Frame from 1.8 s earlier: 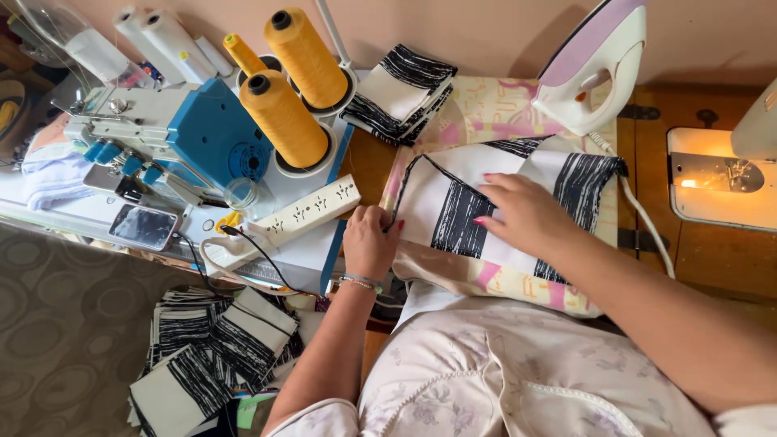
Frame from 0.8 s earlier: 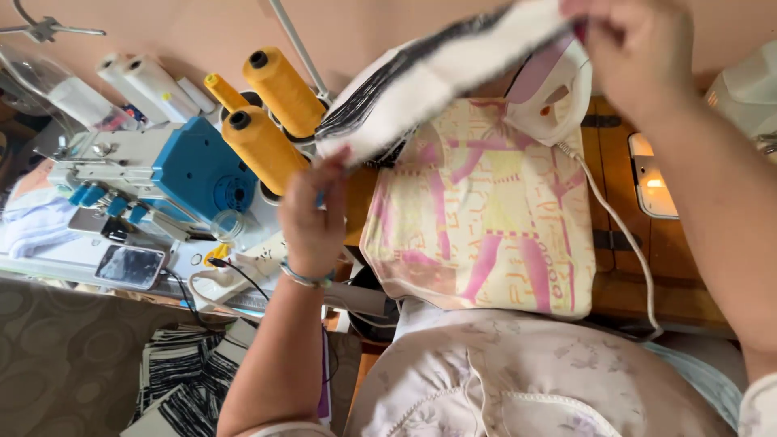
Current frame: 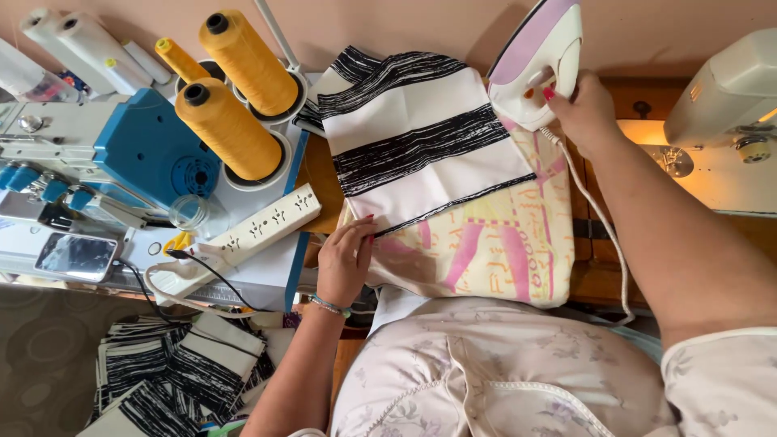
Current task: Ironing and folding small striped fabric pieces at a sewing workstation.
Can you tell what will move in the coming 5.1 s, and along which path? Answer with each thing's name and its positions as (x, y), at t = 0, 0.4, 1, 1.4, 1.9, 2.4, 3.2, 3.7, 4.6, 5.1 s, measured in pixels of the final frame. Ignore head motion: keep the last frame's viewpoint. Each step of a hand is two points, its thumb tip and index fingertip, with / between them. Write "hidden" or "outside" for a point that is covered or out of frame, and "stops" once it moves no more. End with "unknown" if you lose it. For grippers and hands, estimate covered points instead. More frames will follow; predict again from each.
white and lilac iron: (537, 67) (515, 150) (457, 198) (400, 224) (507, 192) (499, 121) (426, 183) (511, 165) (449, 154) (509, 159)
left hand: (367, 236)/(376, 226) (365, 225)/(371, 209) (353, 223)/(363, 201) (329, 218)/(322, 190) (385, 248)/(390, 243) (461, 237)/(463, 232) (482, 289)/(482, 289) (482, 307)/(488, 299) (476, 297)/(477, 293) (429, 212)/(435, 200)
right hand: (552, 94)/(557, 82) (514, 129)/(546, 116) (458, 195)/(488, 178) (374, 226)/(407, 198) (486, 184)/(512, 171) (474, 110)/(494, 89) (395, 180)/(433, 164) (505, 153)/(523, 143) (412, 133)/(451, 123) (489, 150)/(517, 136)

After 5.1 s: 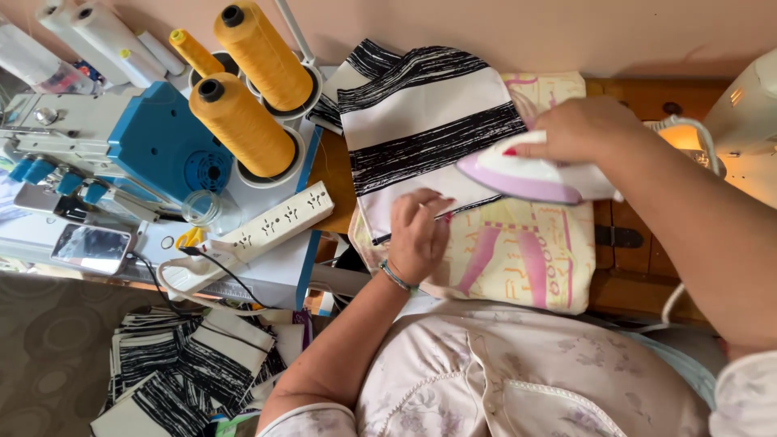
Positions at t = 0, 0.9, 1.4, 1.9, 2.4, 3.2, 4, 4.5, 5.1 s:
black and white striped fabric piece: (431, 141) (431, 141) (431, 141) (431, 141) (443, 145) (468, 212) stops
white and lilac iron: (537, 170) (522, 137) (527, 105) (556, 134) (602, 51) (546, 179) (445, 146) (503, 124) (456, 198)
left hand: (446, 218)/(452, 205) (456, 223)/(458, 213) (460, 211)/(459, 190) (461, 215)/(460, 195) (468, 203)/(468, 200) (439, 208)/(439, 186) (414, 216)/(414, 206) (409, 237)/(402, 250) (399, 210)/(404, 217)
right hand: (510, 154)/(539, 139) (500, 110)/(539, 103) (511, 62)/(547, 70) (535, 93)/(582, 106) (619, 79)/(626, 82) (523, 148)/(558, 145) (423, 143)/(437, 124) (471, 113)/(494, 90) (439, 197)/(449, 181)

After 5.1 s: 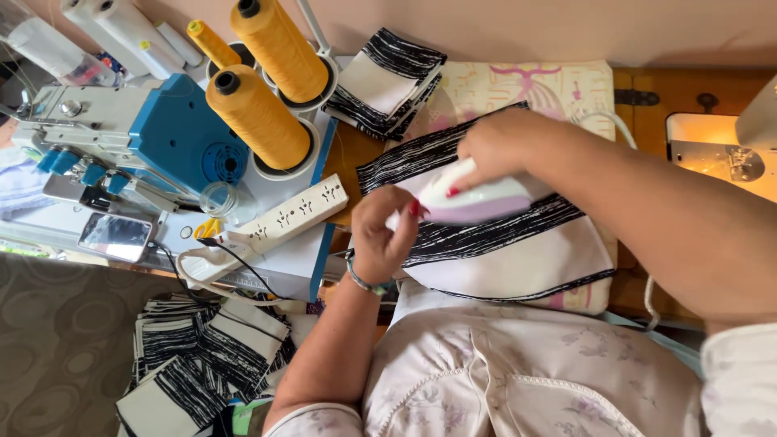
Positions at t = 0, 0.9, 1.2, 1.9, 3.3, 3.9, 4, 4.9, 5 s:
black and white striped fabric piece: (492, 218) (492, 218) (492, 218) (491, 218) (514, 211) stops
white and lilac iron: (476, 192) (541, 111) (554, 93) (575, 81) (575, 81) (565, 84) (570, 97) (558, 184) (554, 160)
left hand: (418, 204)/(423, 211) (420, 194)/(427, 170) (423, 195)/(430, 174) (429, 190)/(427, 145) (427, 186)/(403, 170) (396, 192)/(391, 190) (393, 191)/(387, 183) (400, 192)/(400, 197) (401, 191)/(399, 195)
right hand: (458, 191)/(469, 174) (521, 86)/(557, 76) (527, 66)/(569, 58) (491, 167)/(486, 155) (607, 187)/(607, 162) (568, 67)/(588, 28) (566, 76)/(591, 53) (550, 178)/(592, 144) (544, 150)/(586, 118)

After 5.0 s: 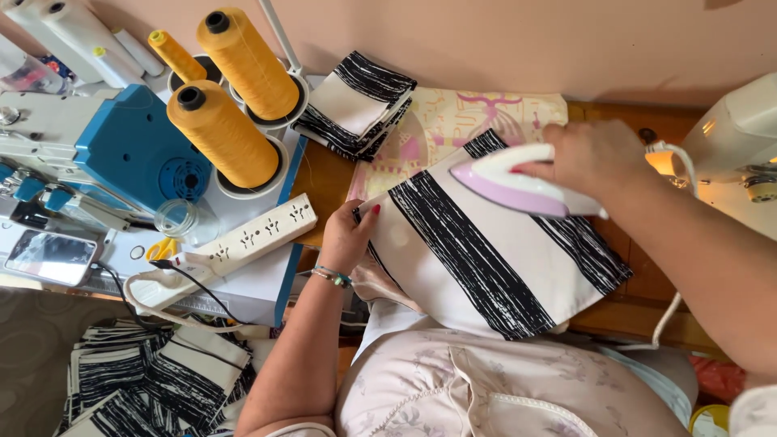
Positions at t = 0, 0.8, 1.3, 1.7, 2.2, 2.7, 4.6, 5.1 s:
black and white striped fabric piece: (488, 235) (484, 240) (483, 248) (478, 240) (472, 238) (484, 236) (539, 130) (483, 251)
white and lilac iron: (524, 182) (451, 168) (439, 217) (506, 150) (443, 188) (525, 137) (581, 76) (581, 76)
left hand: (377, 209)/(375, 213) (363, 215)/(360, 204) (354, 216)/(348, 206) (358, 218)/(348, 207) (358, 218)/(350, 208) (366, 216)/(351, 198) (356, 104)/(364, 92) (384, 282)/(389, 274)
right hand: (516, 173)/(554, 144) (430, 160)/(459, 141) (424, 208)/(449, 193) (489, 127)/(517, 117) (424, 173)/(445, 159) (510, 111)/(545, 107) unknown

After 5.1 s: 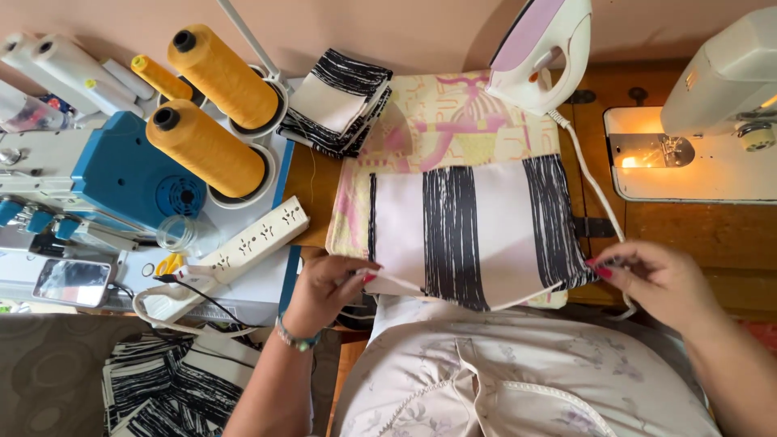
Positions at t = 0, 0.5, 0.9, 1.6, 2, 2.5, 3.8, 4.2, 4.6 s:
black and white striped fabric piece: (474, 233) (474, 215) (475, 214) (475, 217) (475, 217) (474, 214) (498, 255) (512, 282) (489, 256)
left hand: (371, 274)/(377, 266) (379, 189)/(374, 179) (387, 197)/(379, 180) (401, 195)/(392, 191) (397, 191)/(389, 194) (393, 185)/(386, 185) (482, 237)/(483, 174) (505, 253)/(494, 194) (466, 247)/(460, 227)
right hand: (607, 276)/(600, 259) (563, 178)/(565, 160) (545, 171)/(548, 155) (550, 174)/(541, 159) (547, 173)/(540, 161) (550, 169)/(551, 160) (497, 219)/(513, 195) (501, 243)/(505, 221) (524, 288)/(540, 234)

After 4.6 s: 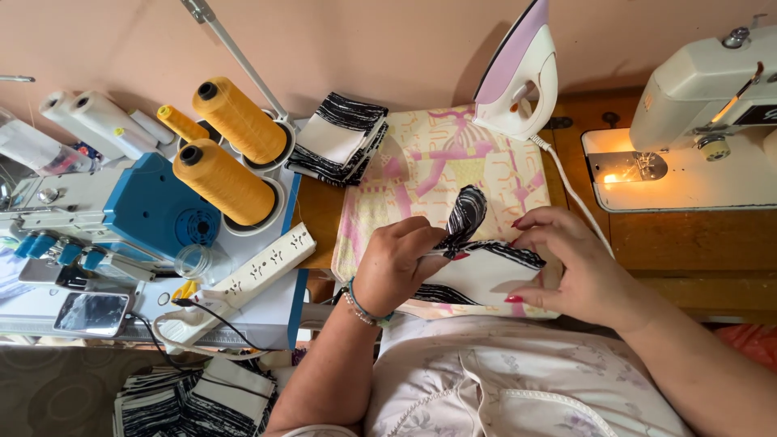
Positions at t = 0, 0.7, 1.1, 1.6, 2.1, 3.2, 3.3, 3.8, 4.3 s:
black and white striped fabric piece: (474, 265) (484, 262) (476, 275) (473, 261) (466, 254) (446, 269) (446, 260) (454, 211) (451, 214)
left hand: (450, 256)/(445, 239) (457, 274)/(460, 268) (444, 288)/(445, 283) (427, 264)/(426, 260) (470, 277)/(426, 193) (417, 224)/(402, 223) (408, 205)/(399, 210) (423, 174)/(410, 185) (423, 174)/(410, 183)
right hand: (509, 295)/(519, 244) (510, 265)/(506, 240) (512, 262)/(515, 249) (529, 250)/(539, 237) (498, 253)/(507, 245) (498, 258)/(500, 244) (498, 238)/(499, 218) (486, 179)/(485, 162) (448, 231)/(451, 193)

